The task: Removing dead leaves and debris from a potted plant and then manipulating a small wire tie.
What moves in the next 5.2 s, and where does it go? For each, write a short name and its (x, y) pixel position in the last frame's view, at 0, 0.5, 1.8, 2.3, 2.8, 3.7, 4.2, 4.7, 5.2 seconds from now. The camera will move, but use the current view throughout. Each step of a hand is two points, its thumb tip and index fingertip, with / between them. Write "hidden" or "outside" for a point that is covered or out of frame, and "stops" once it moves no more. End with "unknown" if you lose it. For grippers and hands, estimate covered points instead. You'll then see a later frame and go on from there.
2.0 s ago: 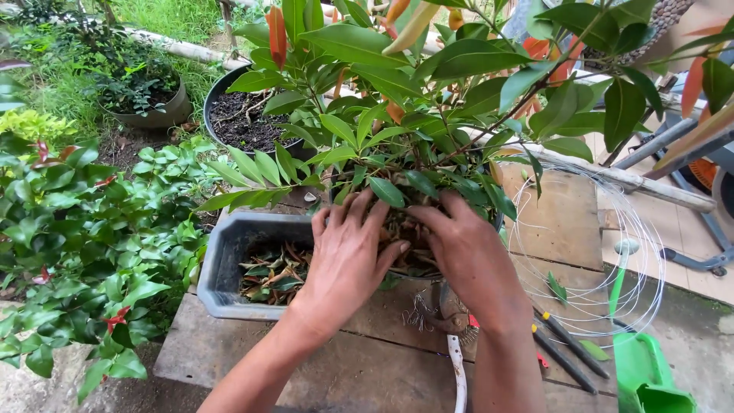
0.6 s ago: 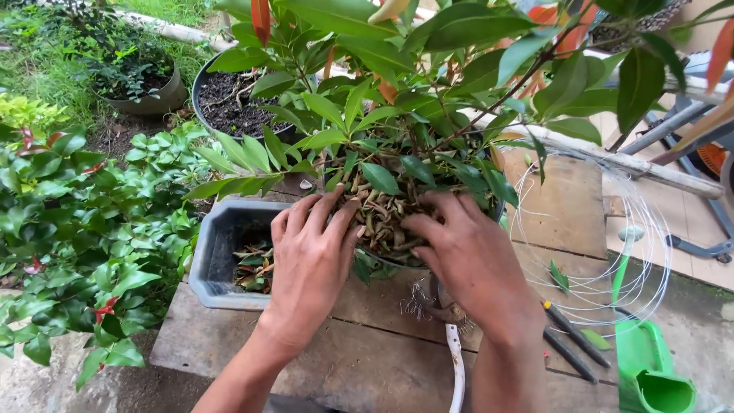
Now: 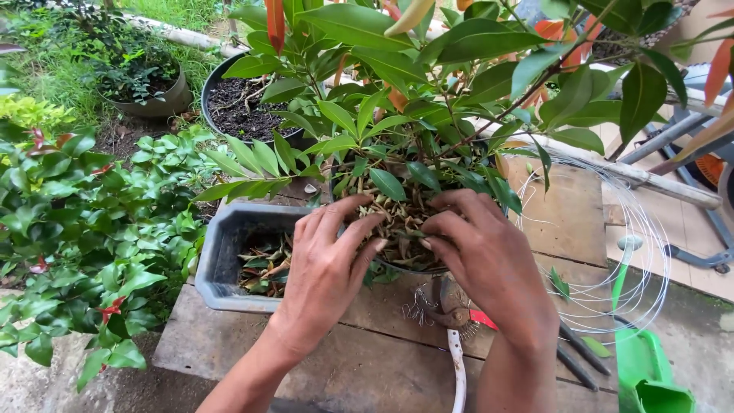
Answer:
clump of dry brown leaves: (398, 235) (377, 238) (278, 276) hidden hidden hidden hidden hidden hidden
left hand: (382, 236)/(382, 215) (395, 229)/(394, 228) (294, 269)/(292, 251) (374, 229)/(369, 196) (363, 236)/(378, 218) (376, 221)/(371, 189) (406, 232)/(386, 192) (387, 208)/(374, 184) (369, 191)/(384, 185)
right hand: (425, 241)/(428, 229) (419, 242)/(402, 211) (342, 262)/(325, 231) (411, 236)/(400, 216) (416, 252)/(410, 214) (427, 258)/(425, 218) (434, 234)/(406, 200) (407, 244)/(406, 203) (411, 247)/(415, 196)

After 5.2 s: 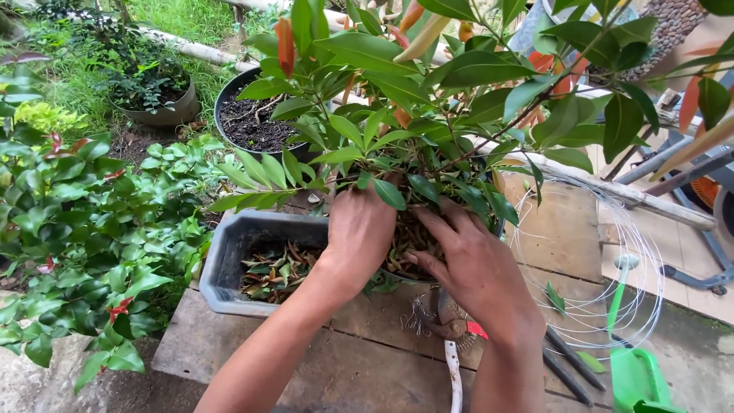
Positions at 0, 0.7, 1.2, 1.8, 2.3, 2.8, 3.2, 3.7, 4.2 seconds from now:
small bunch of dry brown leaves: hidden (400, 220) (401, 220) (400, 222) (368, 225) (332, 244) (289, 259) hidden hidden
small dull green leaf: hidden hidden hidden hidden (405, 247) (409, 226) (408, 218) hidden hidden
left hand: (371, 202)/(387, 196) (396, 216)/(390, 206) (396, 218)/(396, 212) (401, 219)/(401, 216) (373, 217)/(369, 215) (326, 242)/(330, 242) (277, 265)/(284, 247) (277, 281)/(270, 252) (358, 283)/(353, 259)
right hand: (411, 256)/(416, 207) (421, 231)/(414, 215) (423, 222)/(417, 213) (430, 219)/(423, 204) (414, 254)/(415, 227) (417, 239)/(416, 225) (415, 235)/(421, 216) (336, 266)/(326, 244) (409, 263)/(414, 224)

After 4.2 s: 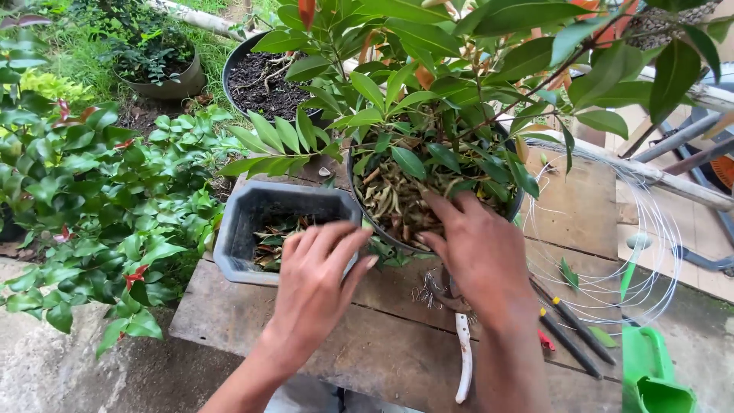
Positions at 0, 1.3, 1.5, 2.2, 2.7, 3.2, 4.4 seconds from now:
left hand: (372, 254)/(367, 230) (415, 203)/(414, 179) (412, 205)/(413, 178) (415, 210)/(412, 197) (398, 205)/(401, 179) (413, 216)/(401, 172) (423, 217)/(430, 205)
right hand: (422, 235)/(428, 196) (473, 214)/(458, 182) (477, 215)/(460, 193) (466, 212)/(455, 187) (466, 231)/(454, 191) (433, 240)/(432, 182) (465, 275)/(466, 272)

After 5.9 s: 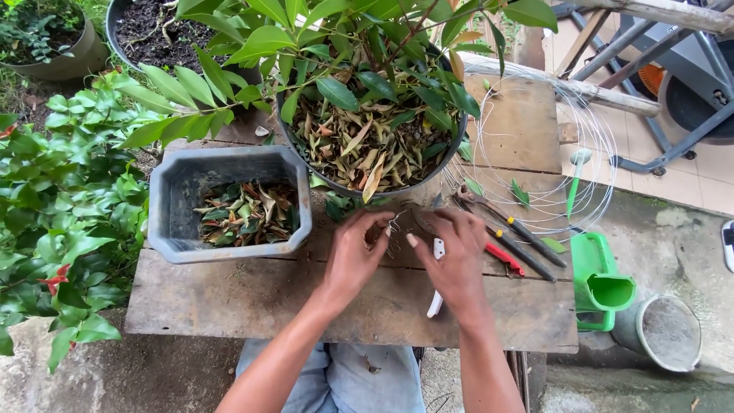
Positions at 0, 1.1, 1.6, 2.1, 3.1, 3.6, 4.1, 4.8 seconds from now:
small twisted silver wire tie: (392, 225) (412, 117) (401, 110) (391, 119) (384, 116) (387, 115) (388, 122) (386, 114)
left hand: (385, 233)/(393, 215) (407, 124)/(402, 107) (383, 109)/(395, 100) (378, 118)/(384, 107) (366, 111)/(375, 99) (380, 119)/(372, 116) (391, 124)/(374, 127) (393, 123)/(387, 116)
right hand: (411, 236)/(423, 213) (429, 117)/(421, 114) (417, 102)/(405, 101) (405, 111)/(405, 110) (411, 102)/(415, 109) (409, 110)/(415, 116) (412, 117)/(425, 130) (410, 117)/(429, 117)

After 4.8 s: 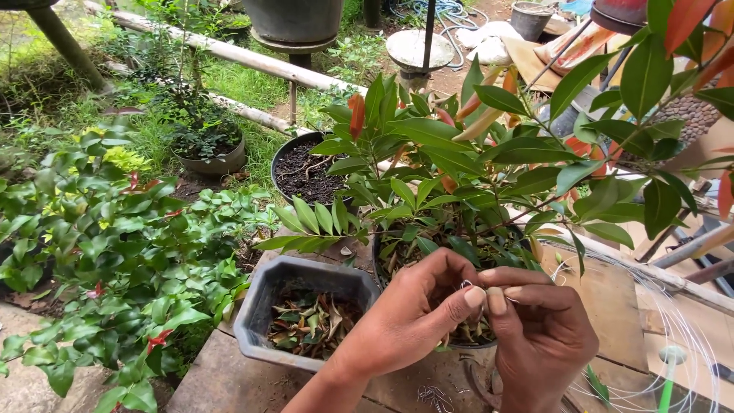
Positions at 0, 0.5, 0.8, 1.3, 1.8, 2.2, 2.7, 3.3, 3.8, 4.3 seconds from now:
small twisted silver wire tie: (477, 287) (488, 289) (490, 301) (486, 305) (487, 306) (488, 306) (495, 312) (496, 311) (484, 303) (484, 291)
left hand: (484, 298)/(476, 287) (490, 313)/(488, 280) (492, 324)/(484, 291) (492, 324)/(488, 306) (492, 334)/(485, 304) (490, 322)/(485, 307) (488, 322)/(468, 323) (488, 328)/(472, 329) (477, 299)/(452, 306) (479, 304)/(472, 287)
right hand: (496, 291)/(513, 296) (500, 293)/(520, 300) (503, 296)/(520, 298) (502, 295)/(510, 293) (495, 303)/(508, 295) (499, 301)/(511, 297) (510, 305)/(517, 300) (505, 310)/(502, 297) (500, 301)/(502, 293) (491, 292)/(498, 285)

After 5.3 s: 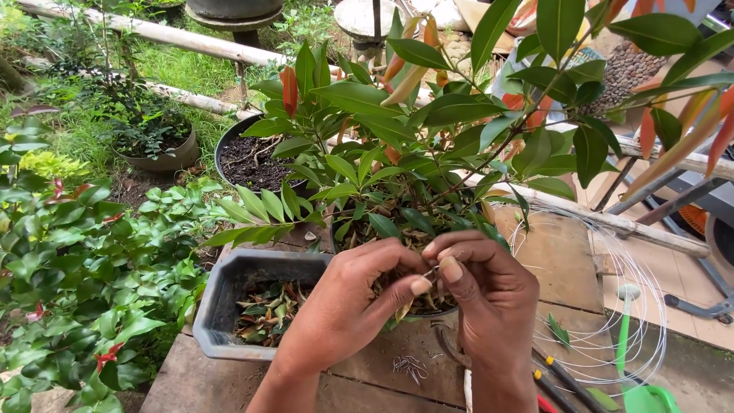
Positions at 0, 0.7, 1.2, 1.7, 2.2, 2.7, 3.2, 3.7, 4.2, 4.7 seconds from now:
small twisted silver wire tie: (434, 270) (429, 266) (446, 274) (437, 278) (438, 295) (433, 276) (433, 273) (430, 268) (442, 259) (450, 271)
left hand: (428, 279)/(423, 277) (417, 261)/(418, 270) (435, 279)/(424, 270) (427, 277)/(413, 277) (431, 293)/(426, 290) (415, 278)/(424, 280) (417, 284)/(426, 276) (408, 261)/(399, 255) (409, 272)/(414, 274) (419, 280)/(421, 242)
right hand: (443, 259)/(444, 260) (452, 268)/(450, 265) (460, 273)/(459, 271) (452, 276)/(450, 272) (451, 298)/(453, 288) (450, 268)/(453, 260) (451, 259)/(457, 249) (447, 261)/(464, 256) (452, 250)/(462, 245) (483, 263)/(500, 260)

